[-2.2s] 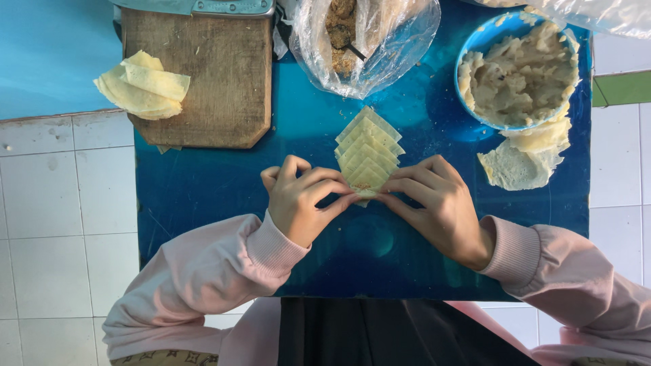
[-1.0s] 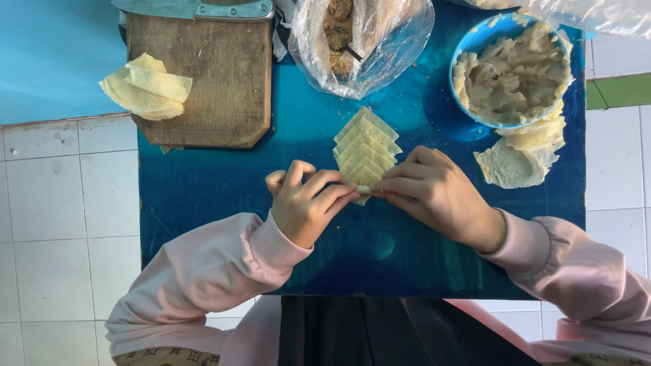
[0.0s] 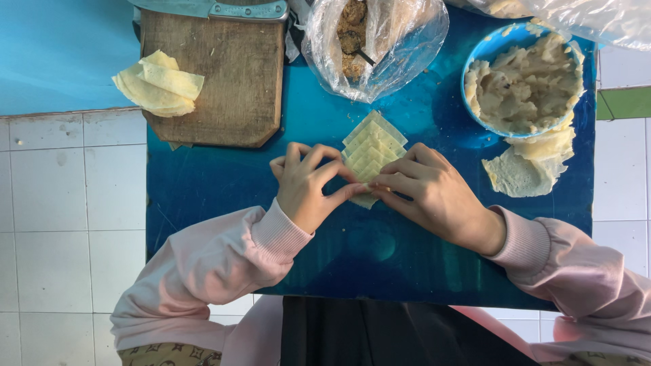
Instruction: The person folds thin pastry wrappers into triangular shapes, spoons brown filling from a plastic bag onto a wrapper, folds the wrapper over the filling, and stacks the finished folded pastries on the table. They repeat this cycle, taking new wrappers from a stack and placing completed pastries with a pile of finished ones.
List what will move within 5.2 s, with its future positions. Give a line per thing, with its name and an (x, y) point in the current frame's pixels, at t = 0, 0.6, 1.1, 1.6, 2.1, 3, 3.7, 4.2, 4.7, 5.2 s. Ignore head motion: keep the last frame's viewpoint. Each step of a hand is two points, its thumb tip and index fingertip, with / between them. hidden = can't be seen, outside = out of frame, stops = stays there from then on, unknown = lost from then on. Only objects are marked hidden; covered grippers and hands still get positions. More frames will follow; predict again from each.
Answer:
thin yellow pastry wrapper: (370, 187) (371, 182) (370, 179) (370, 176) (370, 173) (363, 163) outside hidden hidden hidden
left hand: (363, 189)/(347, 182) (362, 189)/(354, 181) (363, 183)/(359, 179) (365, 182)/(358, 174) (365, 175)/(358, 170) (349, 199)/(349, 186) (338, 193)/(335, 177) (341, 186)/(334, 177) (343, 190)/(338, 182) (350, 195)/(349, 188)
right hand: (377, 197)/(375, 184) (380, 190)/(375, 176) (384, 187)/(376, 173) (381, 190)/(377, 174) (382, 182)/(376, 169) (375, 171)/(373, 155) (589, 51)/(620, 35) outside outside (480, 142)/(484, 118)

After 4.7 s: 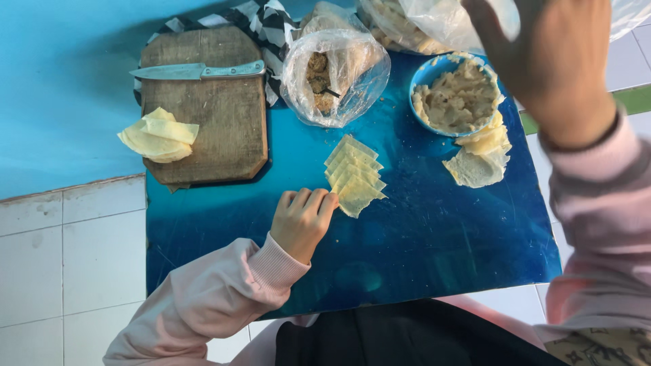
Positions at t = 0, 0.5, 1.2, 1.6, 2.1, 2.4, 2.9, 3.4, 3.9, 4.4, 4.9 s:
small black spoon: (330, 91) (330, 91) (330, 91) (330, 91) (330, 91) (330, 91) (330, 91) (330, 91) (329, 81) (338, 78) (345, 72)
left hand: (335, 206)/(329, 200) (342, 208)/(341, 201) (337, 211)/(345, 199) (338, 215)/(344, 202) (341, 214)/(346, 202) (341, 213)/(345, 201) (340, 210)/(344, 200) (343, 209)/(345, 200) (349, 210)/(347, 202) stops
right hand: (488, 27)/(495, 11) (442, 145)/(440, 125) (445, 149)/(449, 129) (386, 211)/(370, 171) (382, 220)/(361, 181) (385, 216)/(370, 173) (382, 214)/(362, 182) (392, 163)/(395, 137) (335, 86)/(331, 75) (345, 78)/(339, 72) (361, 69)/(355, 65)

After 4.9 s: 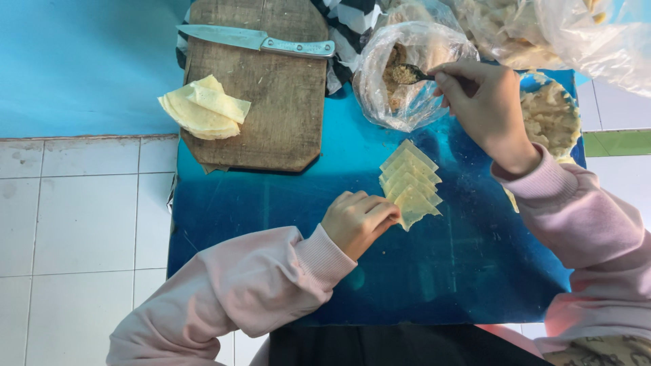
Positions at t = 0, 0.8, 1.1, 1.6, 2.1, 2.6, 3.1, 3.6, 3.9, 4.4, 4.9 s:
small black spoon: (419, 75) (421, 201) (421, 202) (421, 197) (438, 96) (409, 90) stops
left hand: (396, 222)/(392, 216) (399, 213)/(384, 210) (398, 214)/(383, 209) (398, 213)/(384, 209) (399, 218)/(395, 202) (402, 215)/(404, 205) (390, 217)/(403, 208) (391, 218)/(400, 211) (392, 218)/(401, 211) (401, 219)/(407, 210) (390, 225)/(395, 217)
right hand: (440, 76)/(432, 71) (445, 210)/(440, 197) (443, 209)/(437, 199) (442, 205)/(437, 194) (456, 105)/(458, 91) (437, 190)/(435, 175) (445, 222)/(438, 207) (429, 220)/(421, 204) (428, 220)/(422, 207) (431, 223)/(417, 209) (424, 239)/(419, 220)

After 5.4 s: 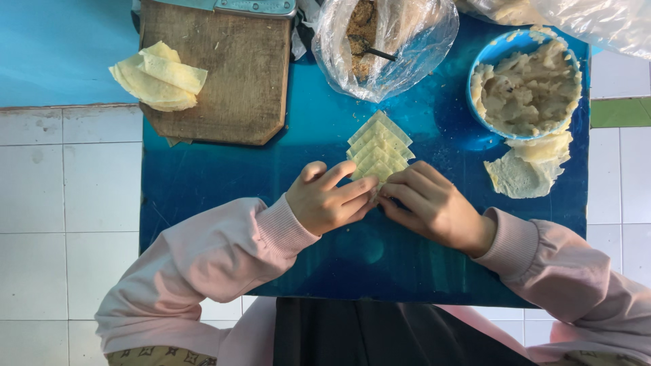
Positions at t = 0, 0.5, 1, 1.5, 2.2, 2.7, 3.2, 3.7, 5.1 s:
thin yellow pastry wrapper: (378, 187) (377, 181) (377, 181) (377, 184) (377, 180) (374, 181) (376, 180) (375, 177) (373, 168)
left hand: (373, 200)/(365, 193) (370, 189)/(364, 184) (367, 186)/(367, 181) (365, 191)/(369, 183) (365, 190)/(370, 182) (367, 186)/(359, 179) (367, 182)/(355, 176) (369, 182)/(354, 173) (363, 171)/(352, 159)
right hand: (383, 205)/(382, 190) (385, 200)/(383, 186) (389, 197)/(383, 184) (406, 205)/(382, 189) (388, 199)/(382, 184) (385, 187)/(386, 178) (386, 184)/(389, 172) (390, 184)/(392, 176) (383, 171)/(385, 166)

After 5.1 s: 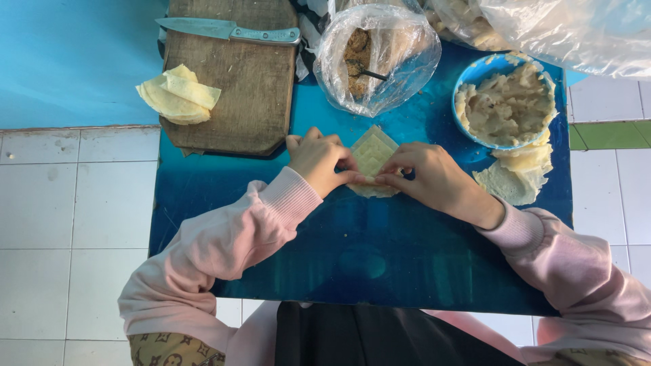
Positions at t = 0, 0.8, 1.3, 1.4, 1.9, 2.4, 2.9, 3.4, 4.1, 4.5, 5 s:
thin yellow pastry wrapper: (371, 180) (371, 175) (371, 170) (371, 170) (369, 163) (369, 148) (465, 85) hidden hidden hidden hidden
left hand: (362, 182)/(352, 172) (364, 184)/(362, 172) (364, 172)/(359, 171) (366, 171)/(362, 163) (353, 173)/(365, 157) (343, 173)/(356, 161) (353, 189)/(357, 179) (339, 183)/(350, 180) (342, 184)/(358, 181) (347, 183)/(355, 182) (350, 179)/(354, 181)
right hand: (380, 181)/(382, 177) (383, 189)/(377, 176) (385, 181)/(378, 168) (386, 179)/(378, 166) (388, 178)/(374, 160) (382, 159)/(379, 144) (489, 109)/(488, 94) (524, 92)/(540, 65) (465, 152)/(472, 132) (469, 155)/(491, 130) (380, 212)/(370, 165)

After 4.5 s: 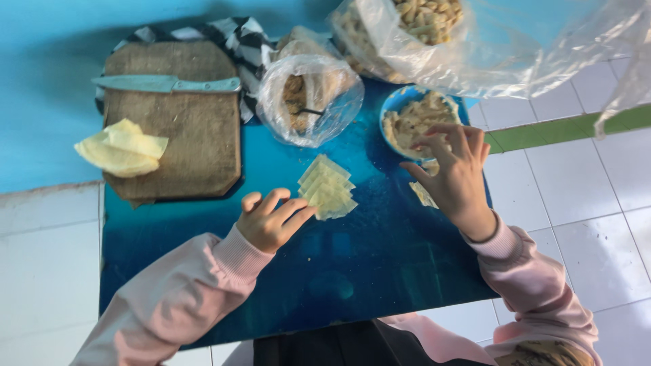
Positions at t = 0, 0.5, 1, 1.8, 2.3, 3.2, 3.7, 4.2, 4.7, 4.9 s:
small black spoon: (306, 110) (306, 110) (306, 110) (307, 109) (310, 101) (319, 101) (349, 192) (341, 197) stops
left hand: (303, 210)/(311, 208) (306, 207)/(310, 208) (306, 208)/(310, 207) (314, 210)/(317, 207) (317, 213)/(319, 210) (310, 210)/(314, 207) stops
right hand: (405, 170)/(416, 147) (338, 232)/(322, 190) (347, 223)/(330, 190) (310, 119)/(316, 95) (330, 120)/(312, 97) (334, 103)/(332, 97) (369, 193)/(361, 188) (367, 204)/(357, 193) stops

